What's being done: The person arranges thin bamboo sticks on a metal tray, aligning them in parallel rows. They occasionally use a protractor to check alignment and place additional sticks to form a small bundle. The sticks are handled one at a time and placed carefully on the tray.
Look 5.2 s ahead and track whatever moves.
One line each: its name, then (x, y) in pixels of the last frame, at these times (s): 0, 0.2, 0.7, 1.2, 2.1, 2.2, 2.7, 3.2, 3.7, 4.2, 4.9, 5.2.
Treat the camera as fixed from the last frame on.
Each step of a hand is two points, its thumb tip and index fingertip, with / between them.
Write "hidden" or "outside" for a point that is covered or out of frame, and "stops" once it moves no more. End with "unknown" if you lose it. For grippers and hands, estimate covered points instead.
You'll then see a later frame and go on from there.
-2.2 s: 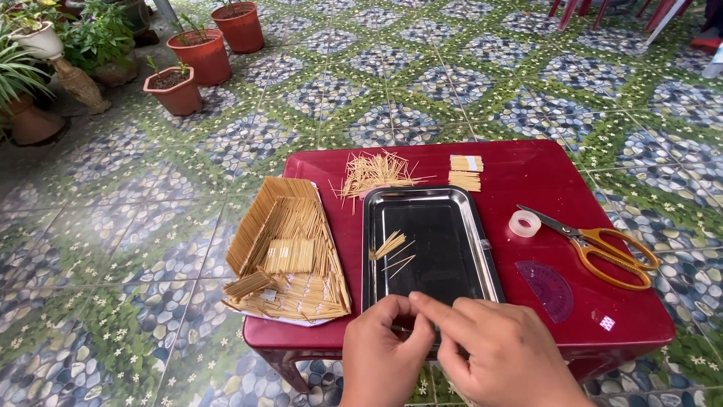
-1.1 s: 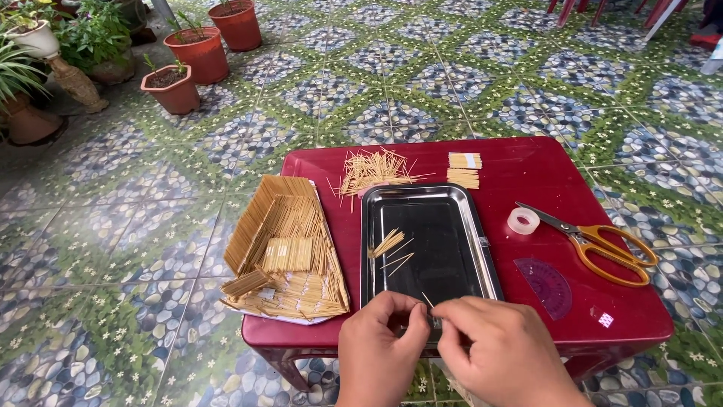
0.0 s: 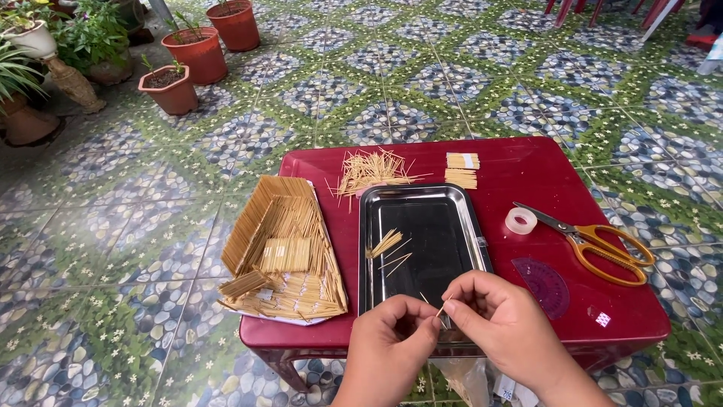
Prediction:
thin bamboo stick: (441, 310) (437, 303) (426, 303) (422, 305) (425, 301) (428, 301) (428, 304) (425, 322) (420, 321) (413, 318) (412, 311) (411, 311)
left hand: (437, 320)/(438, 324) (437, 317)/(437, 319) (429, 308)/(431, 315) (431, 310)/(428, 314) (426, 311)/(429, 320) (425, 318)/(430, 322) (428, 319)/(431, 323) (394, 327)/(403, 320) (397, 335)/(407, 322) (399, 342)/(408, 343) (407, 346)/(405, 346) (408, 348)/(406, 348)
right hand: (448, 303)/(444, 305) (449, 305)/(440, 294) (452, 300)/(437, 285) (450, 301)/(437, 286) (446, 298)/(433, 272) (442, 297)/(430, 274) (431, 299)/(427, 291) (426, 302)/(429, 311) (422, 308)/(425, 306) (413, 309)/(416, 306) (414, 306)/(414, 302) (414, 306)/(413, 300)

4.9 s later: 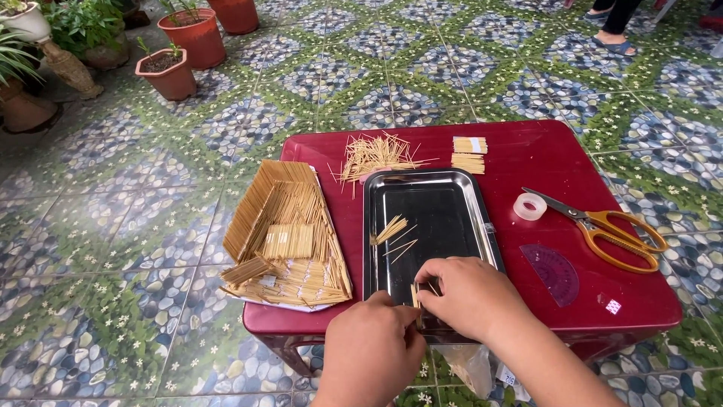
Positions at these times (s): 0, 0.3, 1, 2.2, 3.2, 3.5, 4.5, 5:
left hand: (412, 333)/(411, 333) (414, 335)/(411, 335) (415, 335)/(411, 335) (416, 343)/(416, 335) (419, 347)/(414, 323) (418, 352)/(412, 333) (422, 356)/(412, 336) (421, 359)/(417, 339)
right hand: (420, 293)/(420, 289) (420, 293)/(418, 287) (418, 295)/(417, 286) (430, 294)/(417, 291) (417, 297)/(417, 289) (416, 295)/(417, 292) (416, 301)/(415, 302) (432, 302)/(416, 297)

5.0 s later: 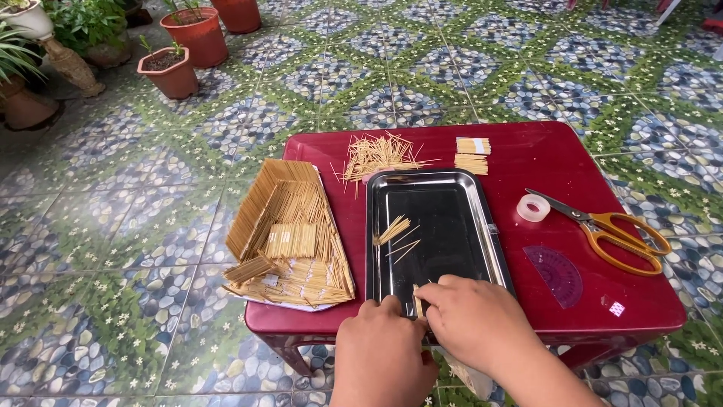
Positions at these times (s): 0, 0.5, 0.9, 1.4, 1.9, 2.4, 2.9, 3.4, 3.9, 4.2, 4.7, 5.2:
right hand: (435, 302)/(419, 297) (431, 308)/(435, 314) (430, 310)/(435, 318) (433, 310)/(432, 318) (431, 309)/(434, 319) (435, 309)/(434, 320) (429, 308)/(430, 314) (438, 309)/(428, 316) (438, 318)/(440, 331) (435, 317)/(439, 335) (436, 321)/(437, 333) (434, 313)/(438, 330)

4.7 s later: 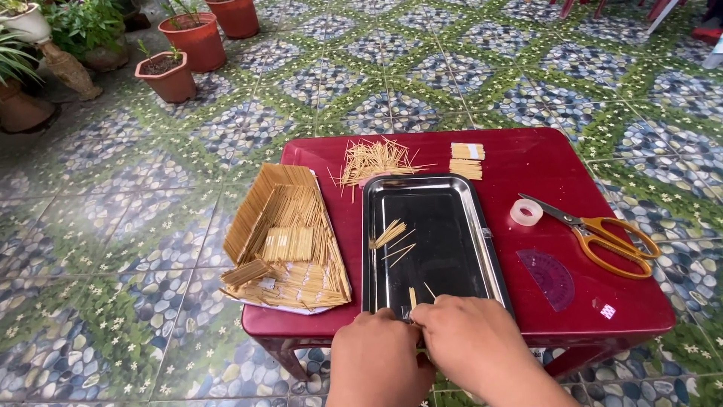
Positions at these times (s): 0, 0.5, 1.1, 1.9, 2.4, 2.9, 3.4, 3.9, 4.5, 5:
thin bamboo stick: (430, 291) (430, 291) (434, 295) (439, 301) (445, 291) (452, 281) (444, 271) (436, 261) (440, 281) (442, 273)
left hand: (418, 363)/(416, 349) (418, 363)/(417, 346) (419, 363)/(417, 346) (421, 354)/(410, 339) (424, 357)/(416, 332) (424, 355)/(419, 326) (424, 354)/(417, 327) stops
right hand: (431, 324)/(432, 336) (429, 317)/(433, 333) (429, 307)/(428, 313) (435, 291)/(447, 292) (439, 292)/(444, 296) (466, 288)/(455, 284) (470, 293)/(461, 296) (466, 280)/(461, 273) (457, 274)/(448, 277) (465, 285)/(453, 284)

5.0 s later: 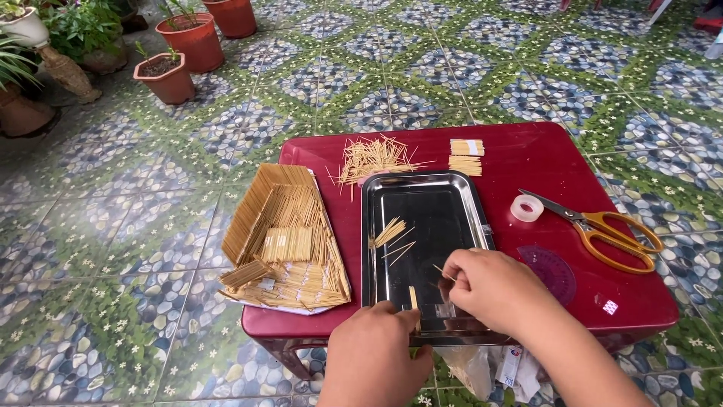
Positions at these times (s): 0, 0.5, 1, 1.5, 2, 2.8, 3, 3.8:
thin bamboo stick: (441, 270) (442, 278) (430, 296) (432, 308) (429, 310) (422, 301) (419, 300) (417, 304)
left hand: (425, 350)/(415, 330) (423, 327)/(417, 313) (425, 317)/(422, 325) (420, 320)/(419, 323) (412, 335)/(409, 327) (420, 348)/(427, 325) (420, 351)/(426, 331) (421, 355)/(414, 345)
right hand: (465, 282)/(452, 281) (439, 286)/(436, 281) (428, 296)/(422, 281) (433, 292)/(431, 288) (428, 299)/(427, 291) (425, 301)/(421, 288) (420, 298)/(418, 290) (418, 299)/(411, 291)

